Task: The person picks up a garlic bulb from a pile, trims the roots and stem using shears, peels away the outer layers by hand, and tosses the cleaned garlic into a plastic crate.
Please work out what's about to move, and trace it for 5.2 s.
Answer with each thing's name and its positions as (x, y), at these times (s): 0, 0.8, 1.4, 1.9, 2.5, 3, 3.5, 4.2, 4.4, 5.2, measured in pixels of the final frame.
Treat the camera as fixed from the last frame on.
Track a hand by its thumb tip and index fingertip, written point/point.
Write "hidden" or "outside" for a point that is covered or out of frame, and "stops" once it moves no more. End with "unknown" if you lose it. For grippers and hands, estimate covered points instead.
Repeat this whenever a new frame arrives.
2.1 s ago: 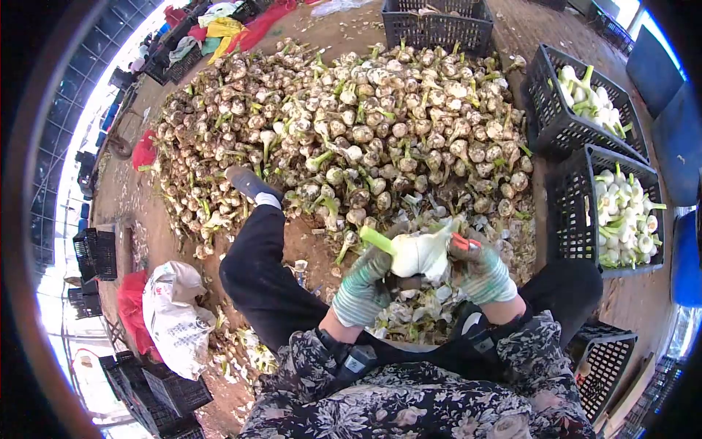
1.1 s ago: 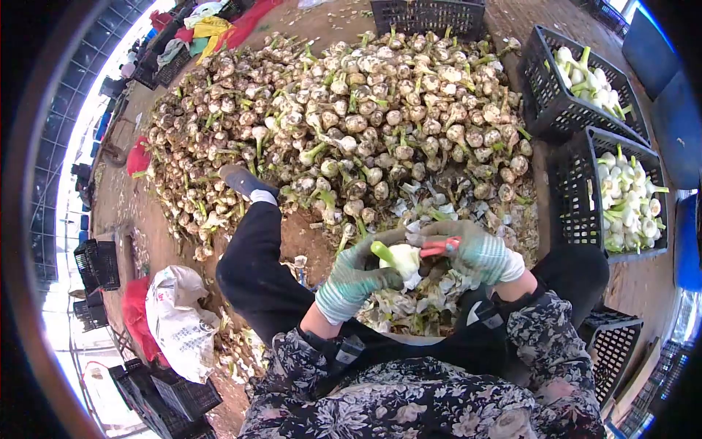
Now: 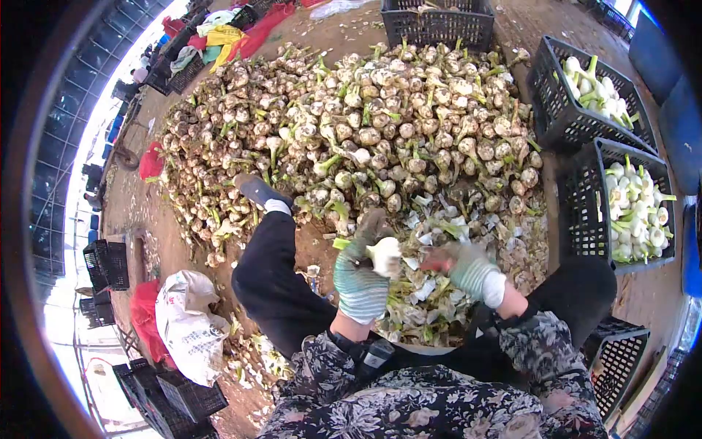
red-handled shears: (434, 264) (430, 260) (378, 245) (353, 237) (371, 257) (430, 263) (436, 267) (445, 274) (443, 274) (466, 258)
garlic bulb with green stem: (385, 256) (378, 259) (586, 184) hidden hidden hidden hidden hidden hidden hidden
garlic bulb with green stem: (365, 221) (365, 221) (365, 221) (366, 228) (367, 237) (393, 256) (407, 269) (410, 274) (406, 271) (403, 260)
left hand: (363, 238)/(370, 214) (353, 236)/(384, 214) (330, 234)/(342, 228) (297, 241)/(302, 237) (349, 242)/(352, 232) (370, 254)/(388, 245) (430, 294)/(397, 241) (429, 298)/(392, 240) (426, 297)/(387, 239) (386, 263)/(404, 240)
right hand: (436, 253)/(438, 246) (435, 249)/(435, 223) (604, 185)/(596, 178) (359, 230)/(351, 213) (374, 252)/(338, 204) (424, 265)/(419, 248) (431, 262)/(426, 244) (449, 263)/(429, 254) (449, 268)/(426, 262) (455, 260)/(446, 243)

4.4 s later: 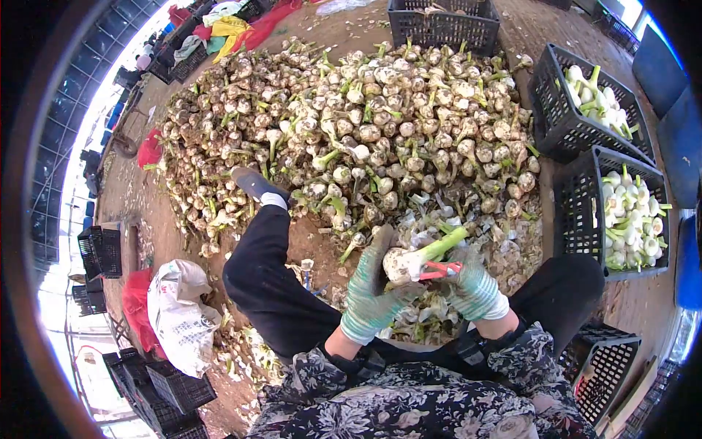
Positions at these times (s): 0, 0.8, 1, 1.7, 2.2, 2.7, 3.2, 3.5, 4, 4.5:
red-handled shears: (439, 270) (462, 255) (447, 258) (413, 286) (426, 271) (421, 283) (420, 286) (457, 251) (437, 249) (441, 252)
garlic bulb with green stem: (401, 266) (399, 254) (390, 265) (393, 272) (397, 260) (404, 263) (403, 269) (406, 276) (379, 263) (397, 265)
left hand: (421, 292)/(385, 233) (383, 256)/(401, 235) (403, 284)/(394, 243) (410, 298)/(395, 241) (415, 287)/(401, 231) (421, 282)/(401, 233) (416, 290)/(402, 236) (411, 306)/(415, 241) (342, 239)/(375, 219) (379, 252)/(395, 216)
right hand: (445, 264)/(422, 258) (451, 256)/(442, 240) (439, 256)/(435, 243) (417, 272)/(419, 264) (418, 264)/(429, 238) (424, 269)/(428, 258) (426, 271)/(429, 261) (442, 255)/(430, 241) (428, 251)/(427, 242) (428, 262)/(417, 242)

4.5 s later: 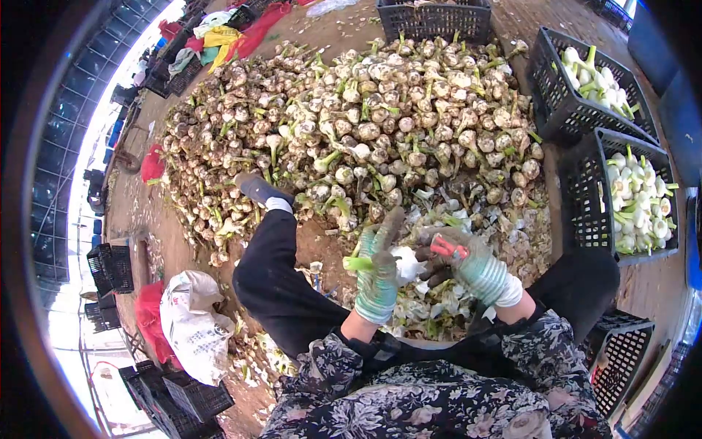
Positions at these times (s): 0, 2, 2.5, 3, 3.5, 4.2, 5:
red-handled shears: (445, 248) (420, 260) (420, 274) (429, 268) (421, 271) (448, 260) (464, 150)
garlic bulb with green stem: (401, 264) (390, 262) (396, 266) (393, 265) (397, 267) (373, 256) hidden
left hand: (380, 253)/(396, 214) (394, 235)/(409, 236) (385, 233)/(391, 214) (382, 233)/(384, 207) (382, 236)/(378, 208) (366, 227)/(389, 212) (369, 234)/(349, 243)
right hand: (431, 260)/(421, 239) (427, 262)/(409, 233) (417, 272)/(413, 239) (426, 264)/(413, 248) (418, 260)/(415, 246) (454, 260)/(448, 243) (465, 142)/(462, 140)

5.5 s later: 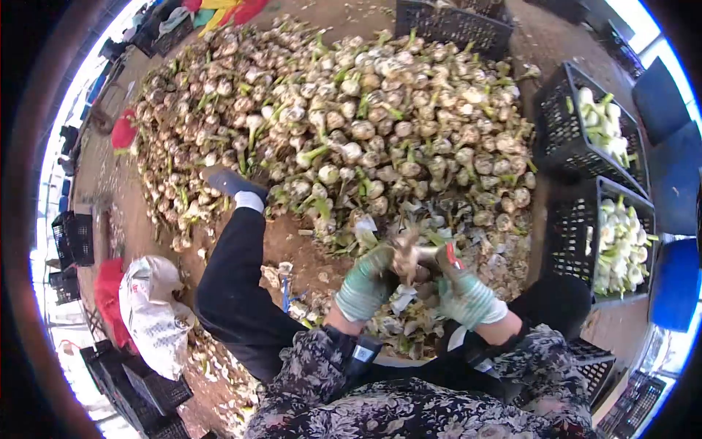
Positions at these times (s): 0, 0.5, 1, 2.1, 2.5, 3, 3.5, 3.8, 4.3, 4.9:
red-handled shears: (451, 258) (470, 275) (477, 288) (463, 291) (456, 271) (467, 291) (459, 307) (442, 317) (449, 288) (442, 288)
garlic bulb with green stem: (406, 259) (436, 279) (443, 285) (422, 275) (409, 285) (424, 289) (428, 282) (413, 279) (418, 271) (414, 275)
left hand: (381, 250)/(401, 235) (448, 309)/(429, 266) (458, 312)/(436, 270) (428, 283)/(426, 259) (422, 315)/(414, 270) (430, 317)/(423, 276) (430, 306)/(423, 263) (427, 297)/(416, 256) (411, 273)/(407, 248) (400, 287)/(394, 256)
right hand: (447, 252)/(428, 261) (461, 277)/(445, 250) (488, 292)/(460, 257) (465, 283)/(459, 271) (449, 285)/(453, 256) (464, 299)/(444, 274) (455, 292)/(454, 273) (436, 303)/(437, 290) (447, 287)/(452, 259) (445, 280)/(452, 251)

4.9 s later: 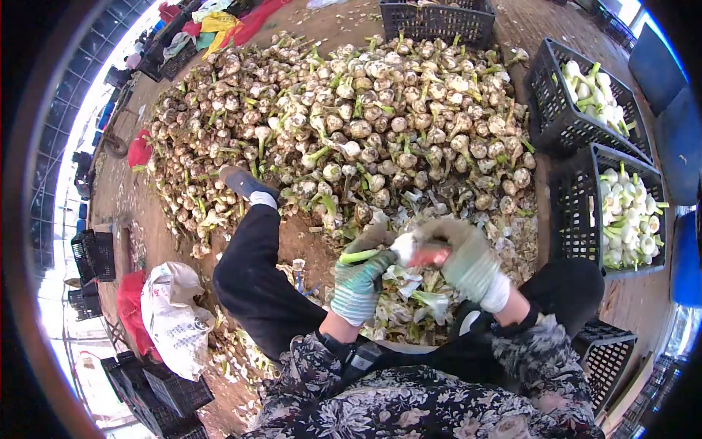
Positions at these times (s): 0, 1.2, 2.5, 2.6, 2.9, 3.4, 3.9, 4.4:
red-handled shears: (428, 256) (435, 267) (554, 211) (452, 203) (432, 219) (403, 242) (413, 255) (415, 256)
garlic bulb with green stem: (404, 248) (393, 254) (628, 209) hidden hidden hidden hidden hidden
garlic bulb with green stem: hidden hidden (355, 229) (355, 229) (365, 226) (359, 245) (384, 254) (387, 253)
left hand: (387, 256)/(381, 229) (375, 260)/(369, 237) (404, 267)/(402, 255) (389, 259)/(386, 249) (345, 250)/(343, 245) (354, 249)/(360, 233) (396, 269)/(371, 233) (397, 269)/(372, 233)
right hand: (429, 247)/(435, 220) (434, 265)/(439, 224) (544, 200)/(516, 176) (456, 204)/(445, 187) (365, 243)/(362, 233) (399, 229)/(399, 216) (407, 247)/(403, 247) (402, 250)/(403, 244)

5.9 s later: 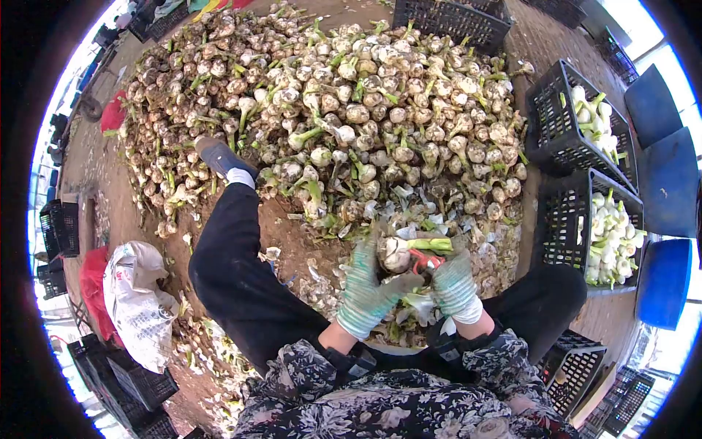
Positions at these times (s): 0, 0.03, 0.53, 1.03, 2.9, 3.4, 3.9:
red-handled shears: (426, 260) (423, 263) (426, 270) (421, 269) (383, 249) (387, 252) (416, 264)
garlic bulb with green stem: (394, 254) (390, 255) (393, 254) (394, 252) (365, 255) (365, 265) (373, 279)
left hand: (408, 273)/(382, 229) (407, 272)/(382, 228) (394, 262)/(386, 240) (395, 264)/(393, 242) (367, 244)/(372, 232) (383, 266)/(381, 229) (350, 237)/(370, 223)
right hand: (419, 263)/(422, 247) (418, 263)/(420, 246) (425, 267)/(420, 250) (415, 273)/(414, 256) (377, 234)/(380, 228) (384, 242)/(382, 231) (415, 255)/(409, 229)

